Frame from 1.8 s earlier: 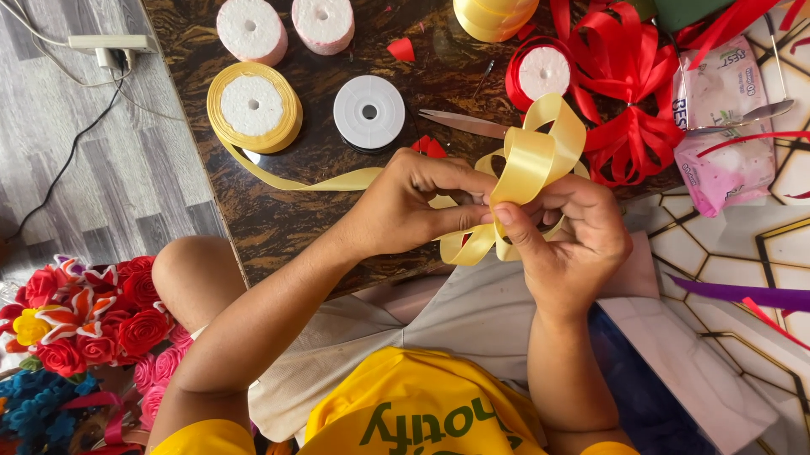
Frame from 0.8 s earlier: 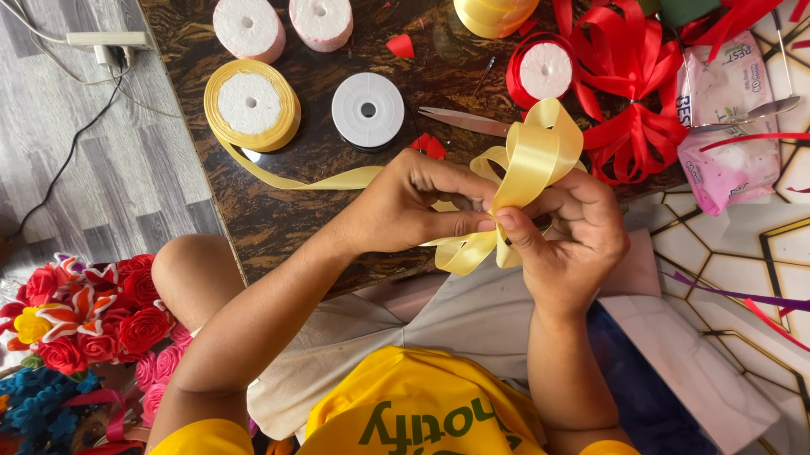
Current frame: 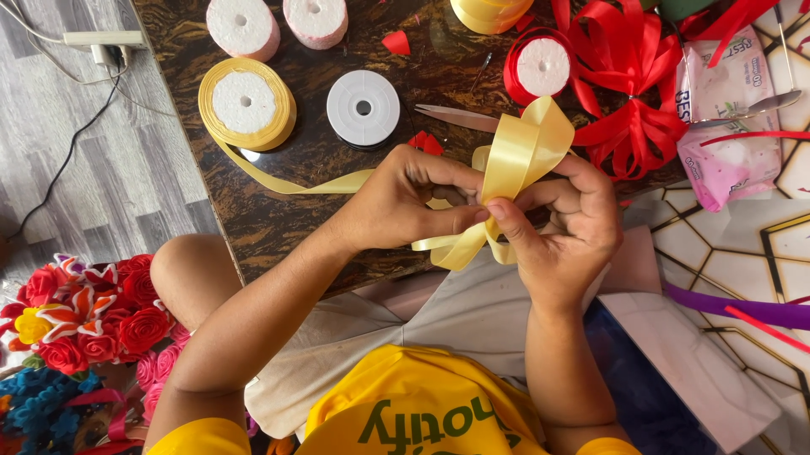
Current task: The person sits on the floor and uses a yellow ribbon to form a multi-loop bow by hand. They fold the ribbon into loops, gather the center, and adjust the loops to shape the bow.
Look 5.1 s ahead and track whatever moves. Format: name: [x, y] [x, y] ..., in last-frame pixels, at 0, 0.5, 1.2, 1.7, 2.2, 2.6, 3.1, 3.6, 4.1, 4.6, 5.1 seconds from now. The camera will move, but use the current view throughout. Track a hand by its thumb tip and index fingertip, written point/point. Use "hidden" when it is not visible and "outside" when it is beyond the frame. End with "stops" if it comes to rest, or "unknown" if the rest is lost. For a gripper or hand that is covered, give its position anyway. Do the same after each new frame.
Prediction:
yellow satin ribbon bow: [499, 196] [499, 195] [501, 191] [502, 190] [503, 192] [505, 194] [501, 184] [462, 133] [424, 101] [383, 77] [377, 74]
left hand: [492, 224]/[503, 197] [491, 207]/[497, 189] [496, 204]/[501, 186] [497, 206]/[499, 184] [502, 208]/[506, 184] [500, 206]/[502, 190] [494, 205]/[493, 184] [466, 146]/[461, 137] [415, 104]/[418, 97] [361, 75]/[363, 57] [353, 71]/[358, 53]
right hand: [486, 200]/[553, 152] [499, 212]/[501, 187] [492, 199]/[507, 166] [497, 198]/[506, 169] [499, 201]/[513, 174] [500, 208]/[516, 180] [493, 192]/[501, 175] [480, 235]/[490, 242] [538, 292]/[574, 292] [637, 205]/[647, 208] [640, 201]/[645, 205]

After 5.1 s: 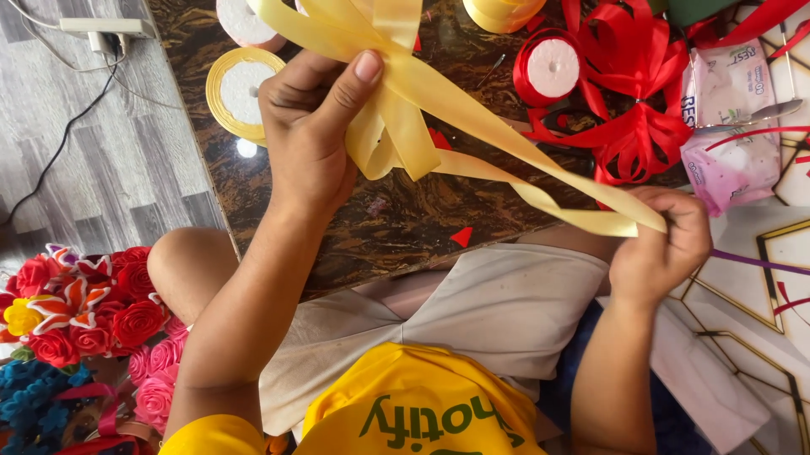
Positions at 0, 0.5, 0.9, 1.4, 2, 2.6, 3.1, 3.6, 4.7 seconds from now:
yellow satin ribbon bow: [390, 70] [395, 67] [391, 67] [391, 63] [389, 60] [455, 135] [467, 142] [467, 136] [475, 146]
left hand: [371, 65]/[376, 48] [378, 66]/[381, 58] [370, 64]/[374, 47] [371, 62]/[374, 53] [368, 64]/[370, 47] [448, 147]/[452, 128] [457, 151]/[460, 144] [457, 144]/[458, 141] [466, 156]/[464, 160]
right hand: [645, 205]/[650, 209] [624, 288]/[620, 242] [761, 217]/[736, 264] [632, 331]/[609, 312] [693, 189]/[710, 168] [533, 236]/[549, 161] [492, 238]/[488, 235] [455, 255]/[451, 198] [484, 209]/[476, 213]

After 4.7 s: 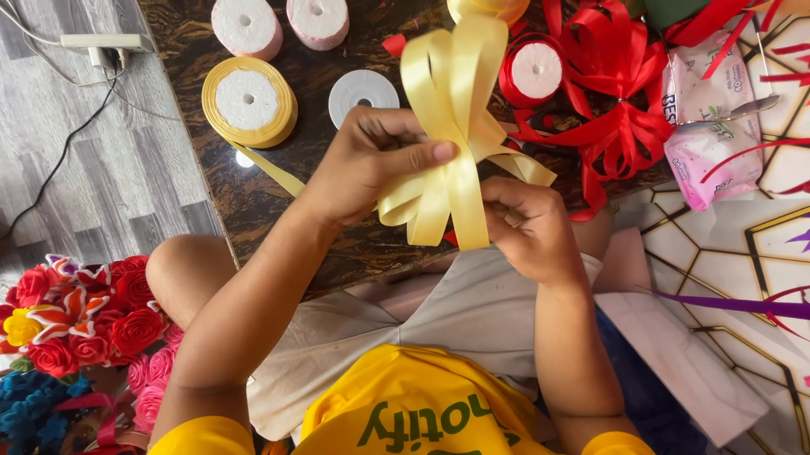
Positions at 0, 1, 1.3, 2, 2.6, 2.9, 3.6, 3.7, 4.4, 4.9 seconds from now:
yellow satin ribbon bow: [462, 145] [474, 173] [474, 153] [475, 157] [471, 139] [473, 151] [472, 148] [474, 149] [480, 169] [476, 159]
left hand: [453, 153]/[451, 158] [472, 182]/[478, 167] [470, 161]/[473, 146] [475, 162]/[476, 145] [467, 144]/[467, 129] [470, 155]/[470, 136] [468, 156]/[467, 139] [469, 156]/[469, 138] [477, 176]/[483, 155] [476, 162]/[476, 139]
right hand: [473, 207]/[466, 210] [462, 227]/[456, 160] [457, 220]/[513, 111] [476, 206]/[483, 155] [483, 235]/[507, 190] [458, 217]/[457, 199] [475, 218]/[474, 228] [475, 220]/[474, 229] [483, 183]/[475, 181] [479, 187]/[470, 189]

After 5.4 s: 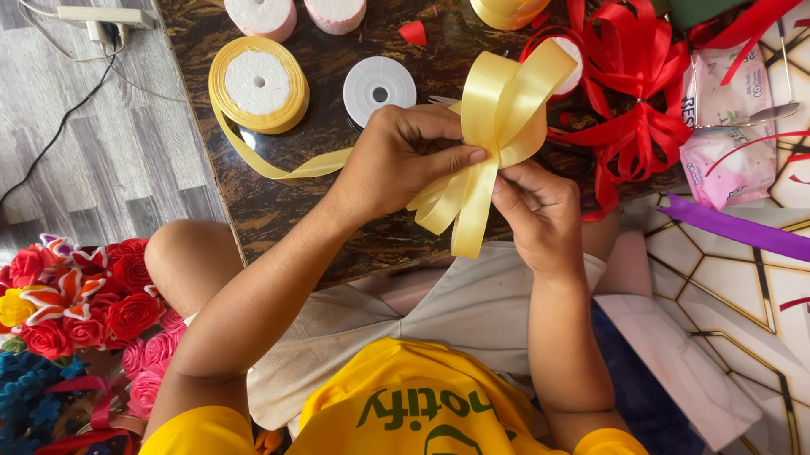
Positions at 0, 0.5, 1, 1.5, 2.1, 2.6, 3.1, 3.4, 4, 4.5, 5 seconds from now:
yellow satin ribbon bow: [492, 154] [493, 156] [493, 160] [494, 166] [502, 172] [502, 172] [508, 192] [493, 181] [496, 185] [491, 198] [487, 197]
left hand: [494, 156]/[494, 135] [490, 157]/[487, 140] [494, 167]/[493, 143] [490, 179]/[468, 127] [506, 189]/[505, 163] [502, 180]/[502, 166] [501, 201]/[506, 188] [491, 192]/[490, 179] [493, 194]/[494, 178] [483, 205]/[490, 191] [479, 205]/[484, 191]
right hand: [493, 180]/[481, 170] [486, 172]/[479, 183] [486, 170]/[483, 186] [483, 170]/[483, 168] [494, 172]/[498, 174] [492, 182]/[492, 170] [501, 210]/[507, 187] [513, 199]/[503, 185] [498, 195]/[500, 180] [596, 178]/[594, 161] [588, 188]/[601, 173]

